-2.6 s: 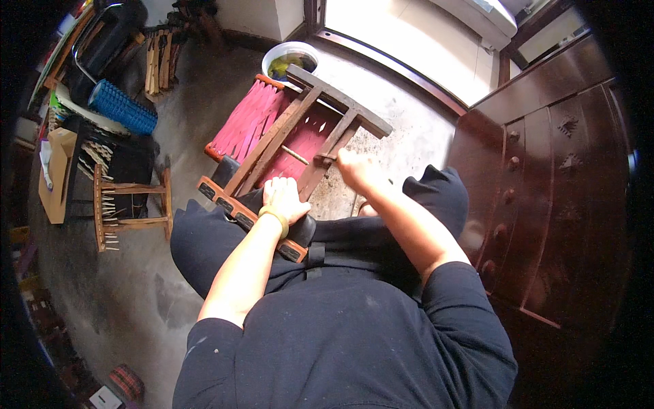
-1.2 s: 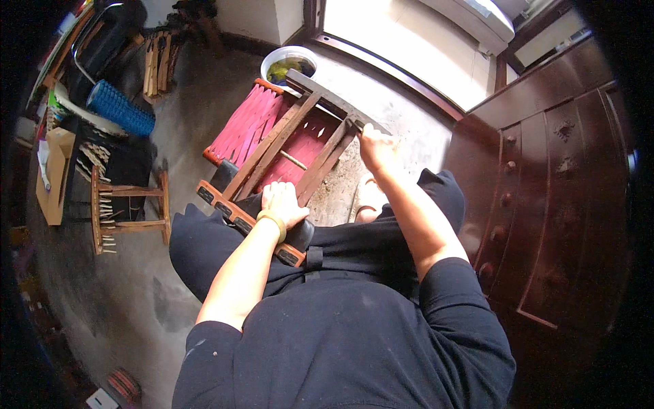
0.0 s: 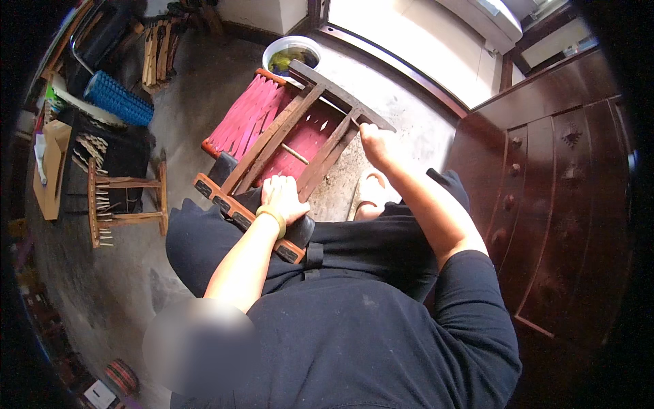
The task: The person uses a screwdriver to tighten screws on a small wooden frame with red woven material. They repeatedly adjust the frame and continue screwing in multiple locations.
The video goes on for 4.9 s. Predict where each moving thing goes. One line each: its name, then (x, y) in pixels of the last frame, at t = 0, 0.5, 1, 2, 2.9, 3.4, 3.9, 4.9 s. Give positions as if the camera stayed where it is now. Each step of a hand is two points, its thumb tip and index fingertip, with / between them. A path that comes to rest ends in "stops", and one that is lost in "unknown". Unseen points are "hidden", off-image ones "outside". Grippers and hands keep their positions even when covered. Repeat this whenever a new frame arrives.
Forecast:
yellow and black utility knife: (360, 126) (356, 132) (363, 128) (347, 143) (346, 178) (332, 190) (314, 198) (359, 148)
right hand: (363, 135)/(363, 137) (363, 143)/(364, 144) (368, 137)/(369, 137) (352, 152)/(352, 152) (348, 186)/(351, 184) (337, 198)/(342, 197) (323, 207)/(323, 201) (365, 158)/(365, 156)

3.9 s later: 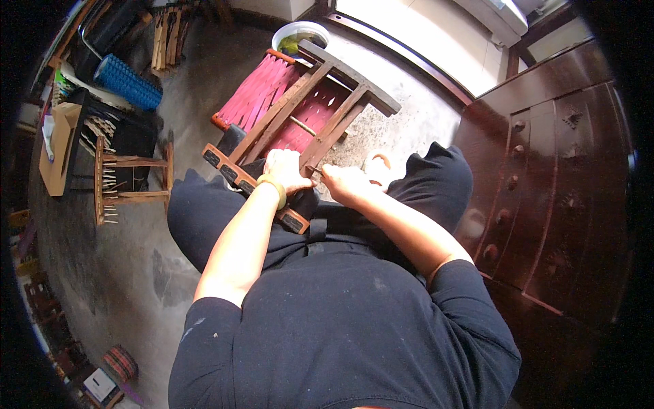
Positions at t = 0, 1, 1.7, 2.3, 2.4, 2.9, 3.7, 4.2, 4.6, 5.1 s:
yellow and black utility knife: (321, 171) (366, 124) (339, 147) (343, 140) (341, 143) (358, 120) (362, 117) (357, 134) (341, 157) (336, 163)
left hand: (314, 182)/(297, 165) (312, 181)/(295, 157) (310, 183)/(294, 160) (311, 183)/(294, 159) (311, 183)/(294, 159) (310, 183)/(295, 159) (309, 183)/(295, 161) (314, 183)/(295, 158) (302, 166)/(294, 150) (294, 158)/(292, 145)
right hand: (330, 180)/(330, 175) (372, 134)/(372, 133) (352, 153)/(351, 152) (356, 147)/(354, 145) (354, 151)/(352, 150) (367, 129)/(367, 131) (372, 126)/(370, 127) (360, 141)/(368, 139) (344, 167)/(350, 163) (339, 170)/(347, 167)

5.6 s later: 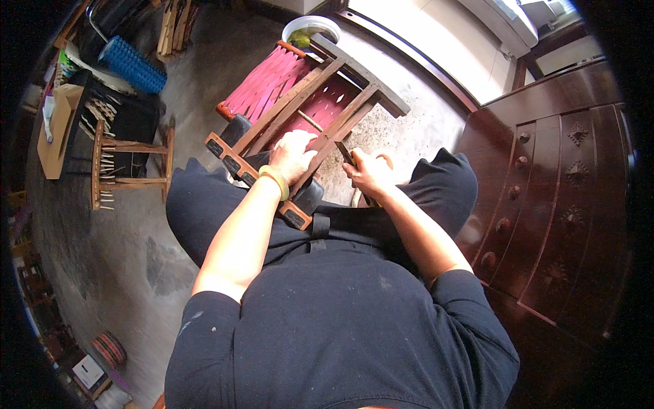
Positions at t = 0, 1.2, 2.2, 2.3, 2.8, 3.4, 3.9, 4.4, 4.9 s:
yellow and black utility knife: (352, 164) (352, 157) (326, 159) (321, 160) (325, 150) (314, 161) (323, 151) (335, 155) (339, 166)
left hand: (313, 153)/(312, 137) (304, 164)/(297, 158) (298, 173)/(291, 158) (298, 173)/(291, 158) (296, 174)/(290, 157) (294, 174)/(287, 156) (293, 173)/(288, 154) (295, 173)/(288, 156) (285, 176)/(283, 168)
right hand: (343, 162)/(351, 163) (345, 157)/(352, 159) (329, 160)/(337, 157) (329, 160)/(335, 159) (333, 150)/(337, 151) (326, 160)/(331, 160) (331, 149)/(338, 149) (345, 156)/(348, 155) (342, 170)/(351, 171)

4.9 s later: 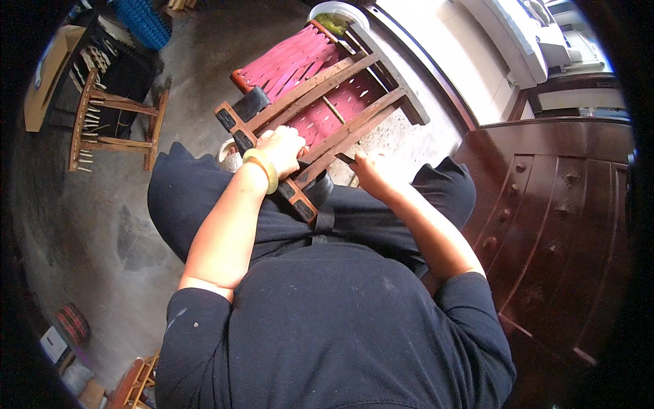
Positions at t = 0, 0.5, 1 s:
yellow and black utility knife: (352, 162) (348, 167) (364, 194)
right hand: (355, 166)/(363, 169) (343, 166)/(354, 169) (339, 169)/(343, 175)

